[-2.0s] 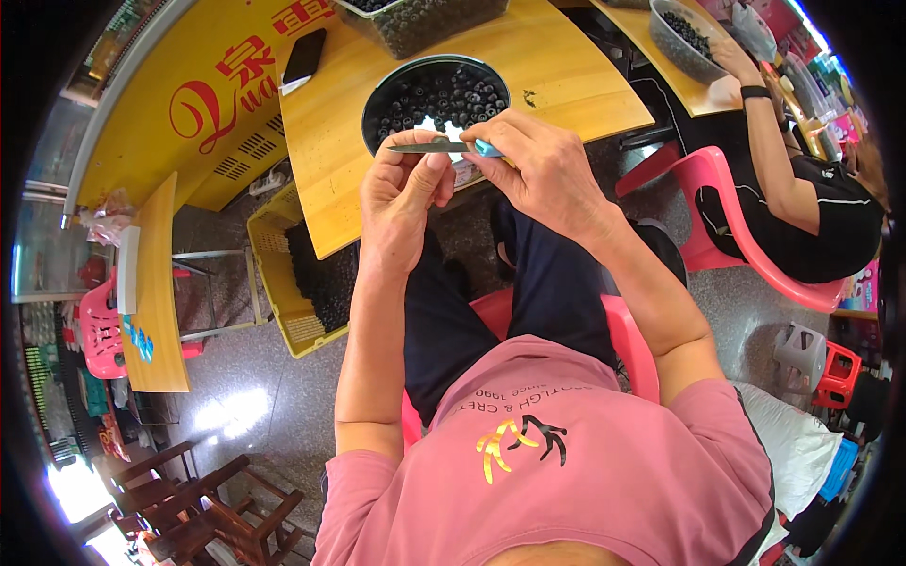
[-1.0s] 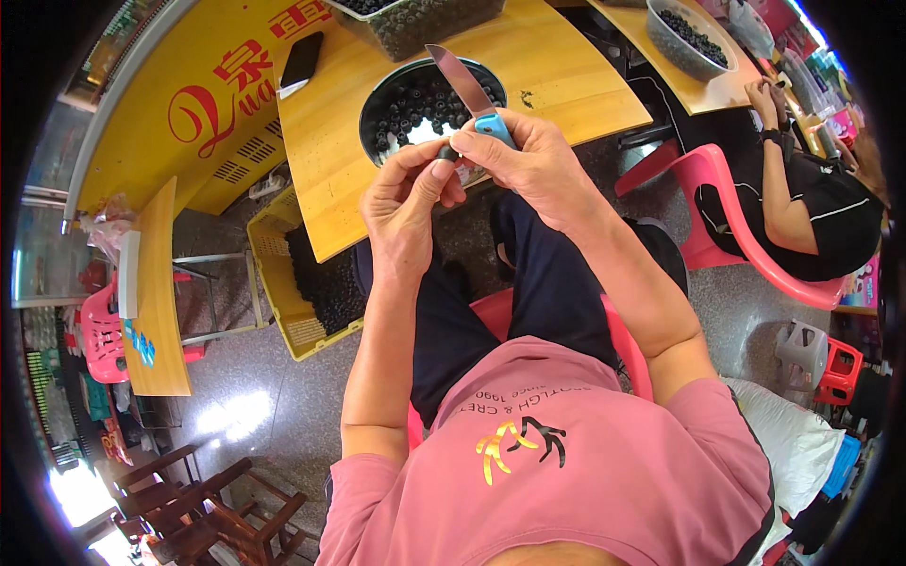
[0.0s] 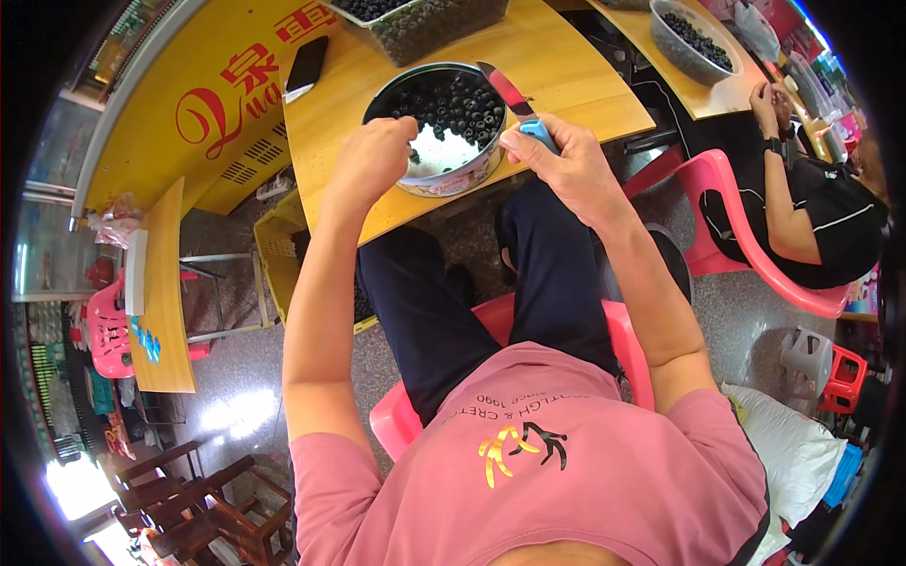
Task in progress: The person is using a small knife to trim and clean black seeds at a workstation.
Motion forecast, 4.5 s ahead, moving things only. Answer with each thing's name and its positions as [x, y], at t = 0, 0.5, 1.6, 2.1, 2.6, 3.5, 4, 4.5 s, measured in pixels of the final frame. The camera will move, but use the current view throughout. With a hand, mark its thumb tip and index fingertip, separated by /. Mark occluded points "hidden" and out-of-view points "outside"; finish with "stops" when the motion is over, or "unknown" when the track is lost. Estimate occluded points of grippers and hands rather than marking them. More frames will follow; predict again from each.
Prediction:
small knife with blue handle: [525, 115] [524, 108] [499, 117] [469, 129] [461, 157] [483, 126] [457, 162] [482, 128]
round black seed: hidden [472, 137] [460, 151] [438, 155] [436, 154] [446, 168] [433, 156] [449, 191]
left hand: [408, 147]/[404, 137] [466, 149]/[464, 132] [467, 165]/[453, 148] [440, 169]/[435, 152] [438, 167]/[431, 153] [439, 181]/[437, 157] [427, 170]/[433, 154] [440, 202]/[450, 181]
right hand: [510, 137]/[506, 140] [505, 126]/[499, 134] [477, 136]/[474, 144] [467, 151]/[466, 146] [476, 161]/[468, 139] [460, 150]/[457, 162] [462, 177]/[464, 153] [484, 145]/[486, 138]

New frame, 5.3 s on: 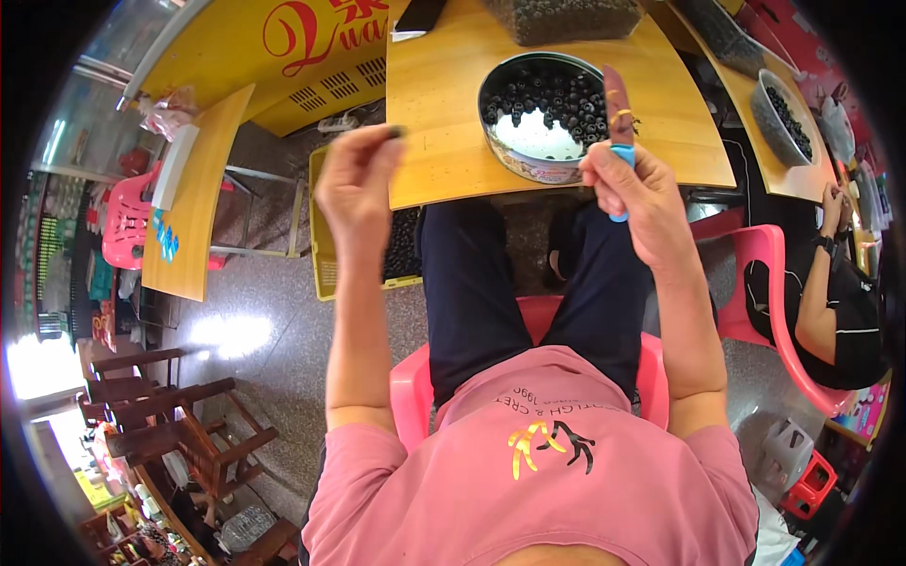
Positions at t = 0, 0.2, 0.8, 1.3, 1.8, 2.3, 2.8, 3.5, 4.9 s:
small knife with blue handle: [621, 140] [653, 143] [655, 149] [631, 125] [623, 124] [625, 128] [622, 126] [584, 156] [646, 142]
round black seed: hidden hidden hidden [578, 133] [573, 142] [574, 141] [564, 149] [558, 142] hidden
left hand: [401, 147]/[393, 131] [353, 136]/[341, 120] [513, 122]/[510, 115] [574, 134]/[579, 125] [574, 157]/[579, 130] [566, 153]/[570, 134] [558, 158]/[560, 143] [556, 158]/[552, 142] [342, 111]/[332, 106]
right hand: [599, 154]/[587, 166] [635, 150]/[623, 162] [637, 156]/[624, 164] [613, 132]/[599, 144] [598, 137]/[584, 138] [591, 144]/[585, 133] [591, 142]/[580, 144] [593, 161]/[597, 143] [624, 153]/[622, 165]

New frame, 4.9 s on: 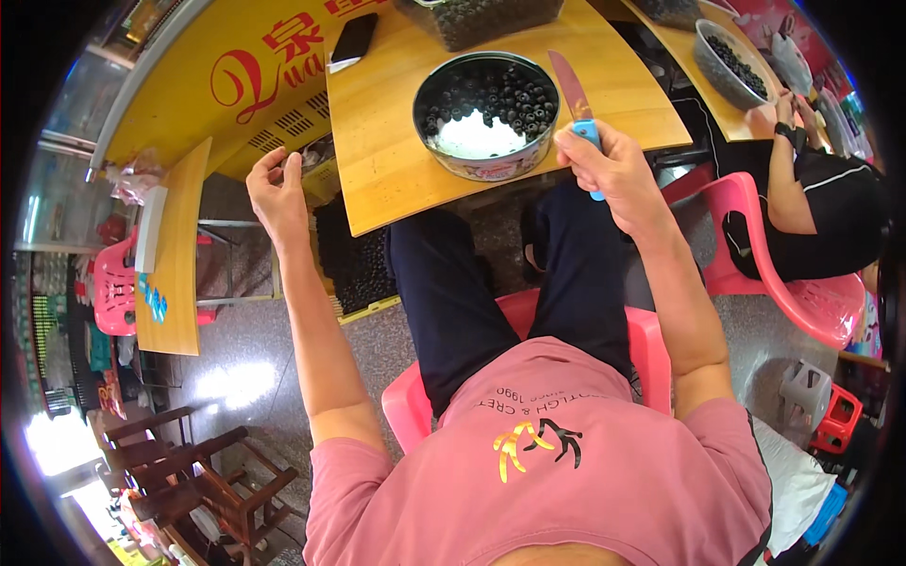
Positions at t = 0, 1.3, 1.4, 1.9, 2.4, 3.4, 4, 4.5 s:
small knife with blue handle: [582, 119] [562, 104] [562, 105] [543, 105] [539, 104] [514, 146] [592, 121] [597, 132]
round black seed: hidden [510, 120] [510, 123] [500, 131] [502, 141] [489, 138] hidden hidden
left hand: [292, 152]/[282, 149] [500, 124]/[504, 116] [496, 127]/[500, 117] [497, 144]/[501, 130] [500, 154]/[500, 137] [486, 151]/[485, 143] [307, 168]/[292, 162] [503, 119]/[504, 108]
right hand: [561, 135]/[563, 147] [528, 127]/[521, 115] [527, 127]/[521, 121] [517, 128]/[512, 126] [516, 129]/[513, 138] [531, 148]/[528, 132] [587, 132]/[595, 129] [595, 145]/[599, 140]

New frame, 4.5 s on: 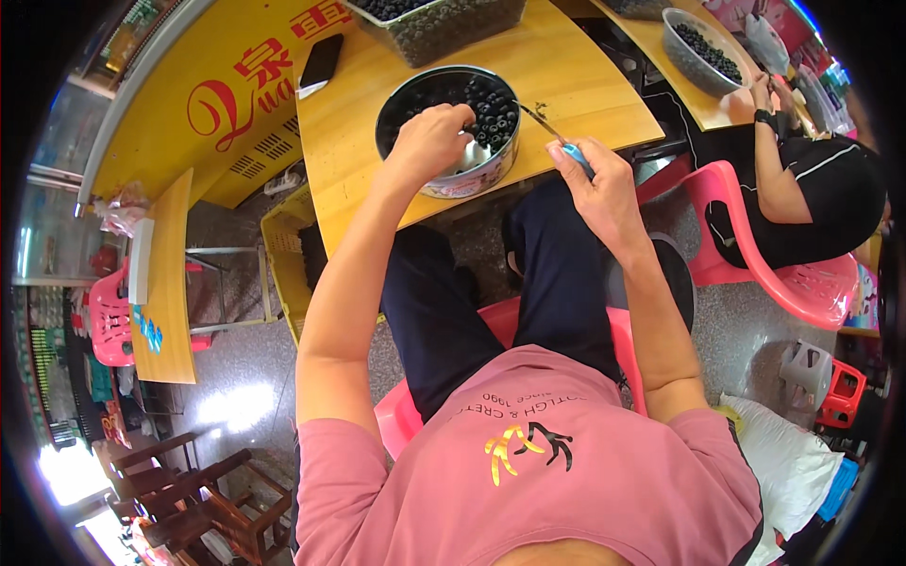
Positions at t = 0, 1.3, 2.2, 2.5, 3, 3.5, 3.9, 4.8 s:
small knife with blue handle: [559, 139] [510, 123] [458, 148] [456, 154] [463, 147] [468, 127] [448, 144] [553, 116]
round black seed: hidden [465, 151] [427, 152] [431, 147] [432, 153] [426, 162] [420, 188] hidden
left hand: [466, 133]/[467, 121] [471, 161]/[464, 138] [423, 162]/[426, 152] [425, 161]/[429, 152] [426, 163]/[431, 153] [425, 175]/[425, 156] [409, 201]/[406, 182] [433, 139]/[433, 129]
right hand: [557, 152]/[563, 146] [480, 144]/[476, 144] [460, 166]/[462, 141] [465, 161]/[463, 141] [476, 154]/[469, 139] [444, 163]/[448, 160] [433, 166]/[431, 172] [531, 132]/[531, 139]

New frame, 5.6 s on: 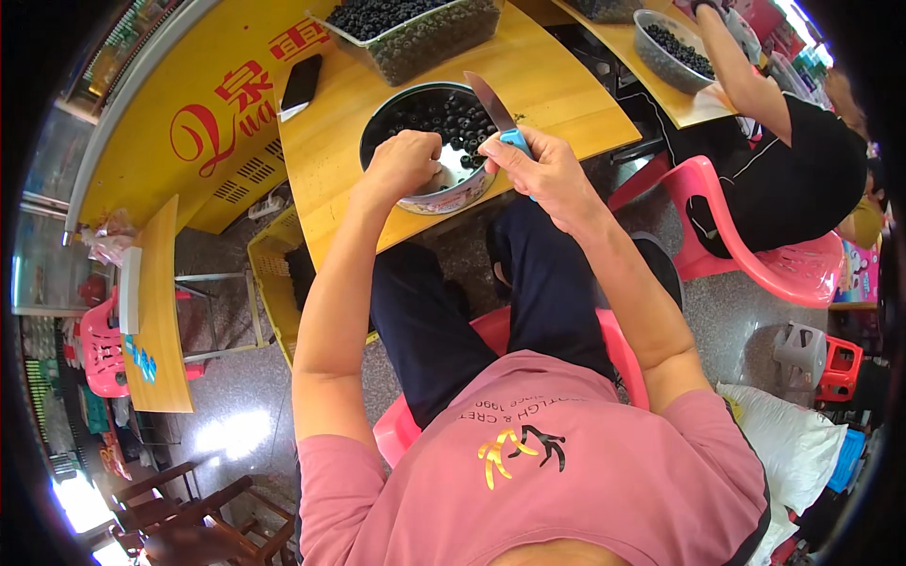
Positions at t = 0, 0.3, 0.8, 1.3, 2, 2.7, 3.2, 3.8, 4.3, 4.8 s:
small knife with blue handle: [507, 127] [501, 124] [479, 126] [474, 128] [447, 152] [449, 160] [469, 135] [456, 135] [448, 173] [451, 175]
round black seed: hidden [459, 145] [436, 151] [435, 158] [419, 160] [422, 157] [426, 167] [434, 172] [427, 167] [425, 171]
left hand: [435, 165]/[431, 154] [455, 159]/[449, 143] [440, 167]/[424, 148] [440, 170]/[426, 159] [419, 172]/[417, 159] [421, 169]/[421, 161] [424, 181]/[423, 159] [437, 184]/[433, 171] [425, 182]/[419, 165] [424, 183]/[417, 169]
right hand: [491, 144]/[486, 153] [483, 139]/[475, 147] [456, 147]/[445, 147] [451, 151]/[445, 156] [449, 164]/[454, 147] [462, 164]/[456, 149] [454, 157]/[453, 160] [445, 162]/[446, 167] [469, 176]/[459, 156] [472, 176]/[458, 157]

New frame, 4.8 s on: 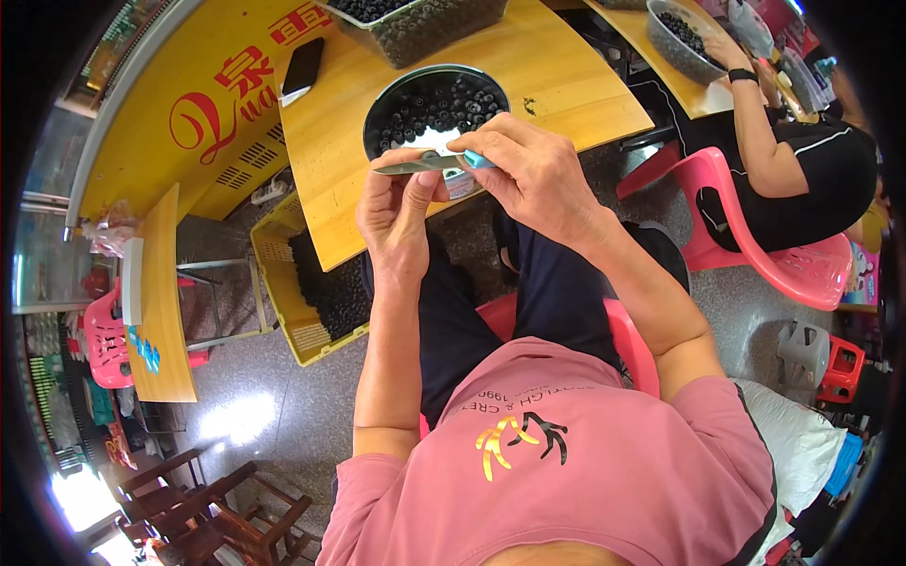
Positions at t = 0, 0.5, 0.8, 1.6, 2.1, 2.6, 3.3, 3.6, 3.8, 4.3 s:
small knife with blue handle: [457, 161] [457, 159] [465, 138] [431, 148] [448, 171] [460, 147] [453, 146] [521, 121] [549, 116] [571, 117]
round black seed: [430, 157] [432, 156] [450, 166] [409, 187] [430, 179] [438, 178] [410, 187] hidden hidden hidden
left hand: [430, 170]/[422, 155] [434, 169]/[427, 153] [447, 178]/[444, 160] [411, 202]/[403, 186] [431, 189]/[423, 176] [439, 185]/[432, 172] [413, 200]/[401, 183] [260, 189]/[243, 181] [391, 147]/[390, 135] [462, 139]/[464, 127]
right hand: [480, 163]/[466, 143] [479, 164]/[465, 142] [472, 156]/[471, 137] [413, 177]/[420, 175] [459, 178]/[459, 160] [478, 161]/[470, 147] [437, 166]/[437, 182] [502, 135]/[497, 152] [531, 126]/[526, 142] [555, 129]/[544, 141]

